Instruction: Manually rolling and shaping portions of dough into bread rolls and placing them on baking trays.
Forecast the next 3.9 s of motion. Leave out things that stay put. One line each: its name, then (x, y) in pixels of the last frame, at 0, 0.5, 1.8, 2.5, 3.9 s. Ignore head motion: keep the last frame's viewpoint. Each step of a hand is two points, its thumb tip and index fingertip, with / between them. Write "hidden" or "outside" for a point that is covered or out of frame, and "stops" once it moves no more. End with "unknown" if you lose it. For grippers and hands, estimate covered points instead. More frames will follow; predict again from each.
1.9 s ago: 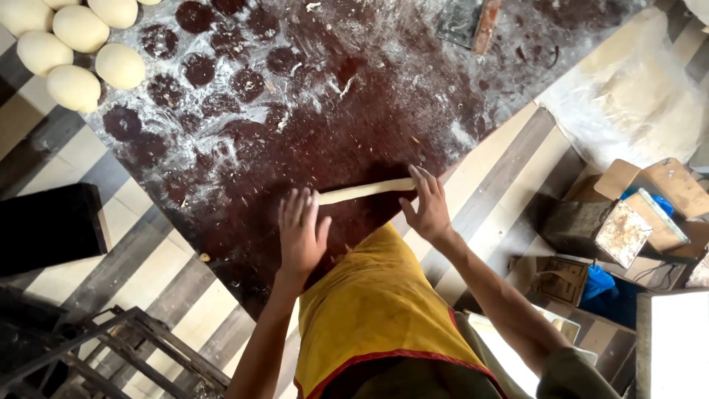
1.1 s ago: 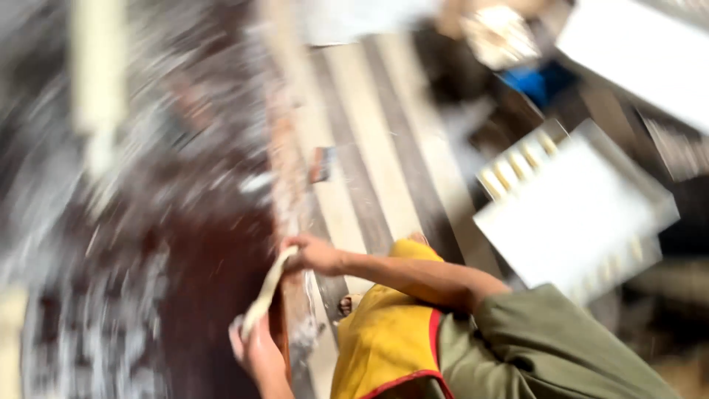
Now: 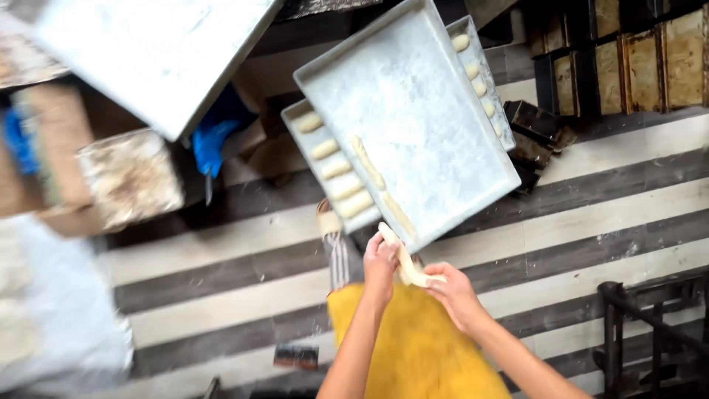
long dough strip: (407, 264) (346, 115) (331, 99) stops
long dough strip: (369, 163) (369, 163) hidden (363, 150) (369, 160)
left hand: (394, 245)/(388, 232) (340, 97)/(326, 90) (316, 88)/(324, 79) (319, 99)/(329, 91) (369, 152)/(376, 154)
right hand: (426, 281)/(422, 271) (357, 131)/(358, 124) (332, 107)/(341, 98) (351, 137)/(361, 126) (401, 214)/(411, 201)

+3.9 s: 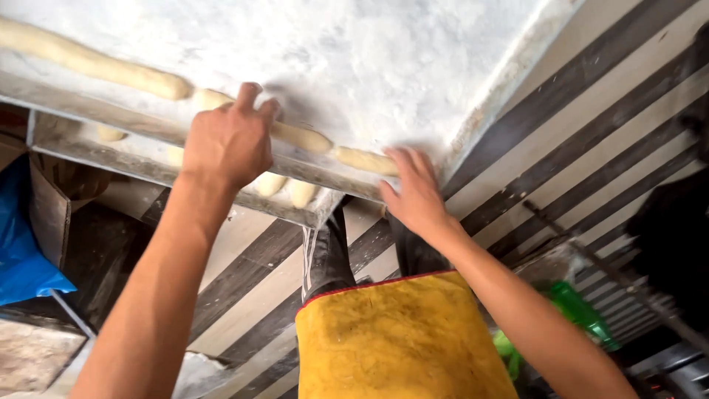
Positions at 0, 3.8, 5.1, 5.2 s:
left hand: (253, 125)/(272, 109) outside outside outside
right hand: (382, 183)/(388, 151) outside outside outside

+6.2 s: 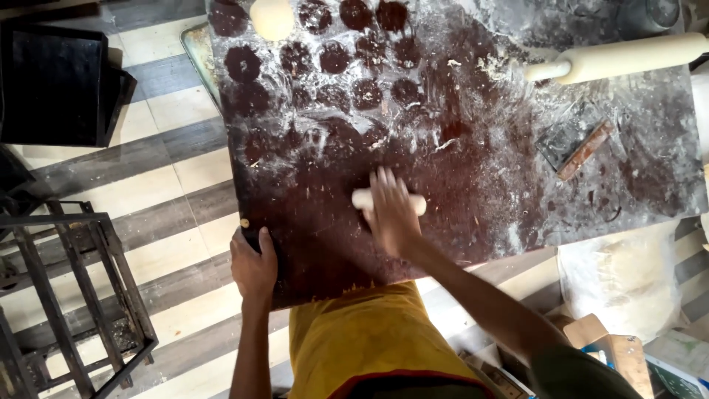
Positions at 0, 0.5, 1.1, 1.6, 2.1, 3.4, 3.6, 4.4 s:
dough portion: (389, 202) (382, 189) (375, 180) (374, 236) (392, 244) (395, 224) (394, 237) (399, 227)
left hand: (264, 229)/(243, 225) (261, 227)/(239, 224) (265, 233)/(237, 223) (355, 243)/(357, 228) (373, 268)/(377, 248) (396, 263)/(388, 220) (399, 289)/(391, 250) (388, 279)/(387, 245)
right hand: (365, 209)/(376, 173) (356, 182)/(366, 145) (342, 164)/(360, 129) (391, 244)/(393, 218) (406, 265)/(395, 253) (394, 253)/(407, 218) (397, 282)/(399, 250) (406, 259)/(408, 233)

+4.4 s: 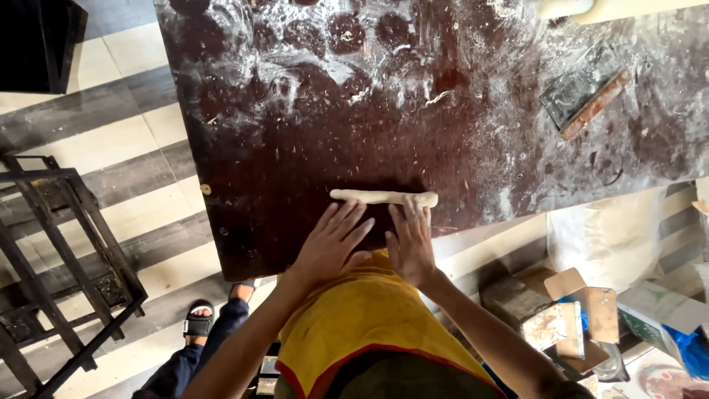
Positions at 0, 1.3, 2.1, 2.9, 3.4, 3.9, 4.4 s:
dough portion: (383, 197) (386, 203) (389, 143) (395, 140) (388, 205) (400, 139) (387, 194)
left hand: (370, 254)/(370, 218) (350, 206)/(352, 194) (394, 120)/(366, 78) (404, 114)/(379, 72) (355, 248)/(350, 210) (340, 231)/(324, 197) (339, 220)/(330, 191)
right hand: (391, 231)/(394, 204) (421, 213)/(423, 200) (402, 109)/(431, 77) (408, 101)/(437, 70) (381, 237)/(382, 208) (371, 88)/(405, 57) (367, 228)/(375, 197)

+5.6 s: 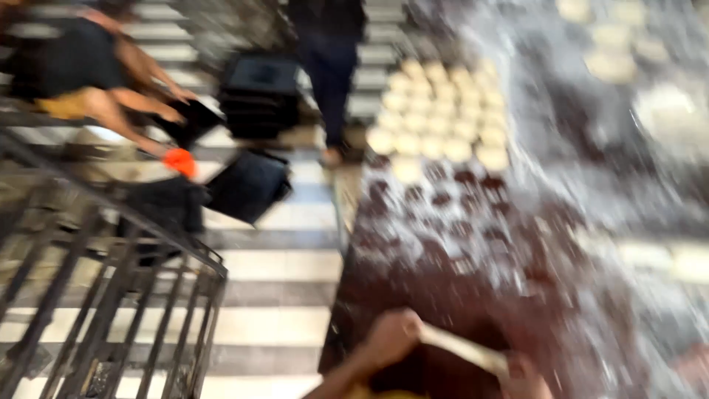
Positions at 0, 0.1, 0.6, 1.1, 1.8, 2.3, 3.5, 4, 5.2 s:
dough portion: (460, 347) (457, 347) (466, 314) (462, 341) (472, 311) (468, 316) (486, 294) (464, 334) (451, 346)
left hand: (417, 334)/(416, 331) (414, 325)/(409, 327) (470, 325)/(456, 285) (445, 387)/(448, 345) (474, 331)/(470, 293) (471, 337)/(460, 298) (412, 347)/(397, 315) (419, 344)/(420, 316) (442, 379)/(446, 349)
right hand: (496, 366)/(504, 357) (497, 370)/(509, 358) (474, 314)/(494, 290) (464, 395)/(475, 364) (475, 313)/(491, 290) (470, 331)/(484, 301) (453, 252)/(480, 229) (429, 355)/(438, 327) (465, 391)/(460, 360)

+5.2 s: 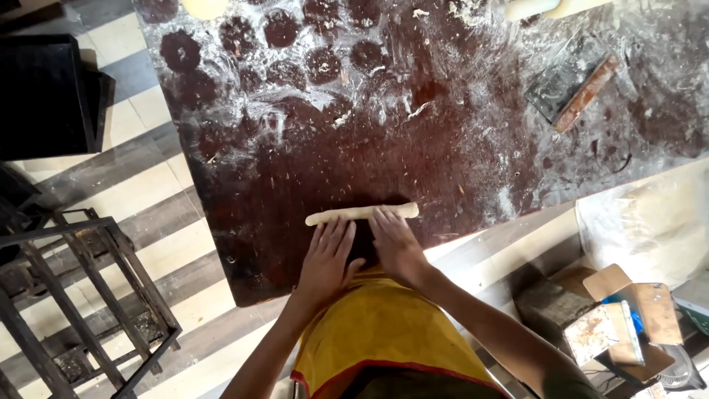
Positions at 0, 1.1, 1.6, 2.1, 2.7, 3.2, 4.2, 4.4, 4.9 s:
dough portion: (362, 213) (359, 163) (365, 212) (355, 154) (366, 212) (376, 157) (367, 192) (369, 148) (369, 212)
left hand: (360, 256)/(355, 226) (358, 153)/(328, 122) (355, 275)/(347, 236) (356, 144)/(324, 113) (329, 267)/(321, 235) (318, 252)/(298, 223) (372, 224)/(349, 186) (366, 142)/(341, 111) (361, 270)/(358, 234)
right hand: (390, 239)/(378, 215) (366, 138)/(385, 104) (393, 251)/(393, 220) (343, 130)/(362, 89) (359, 245)/(358, 221) (322, 121)/(345, 82) (371, 202)/(384, 167) (377, 118)/(402, 86) (392, 257)/(393, 229)

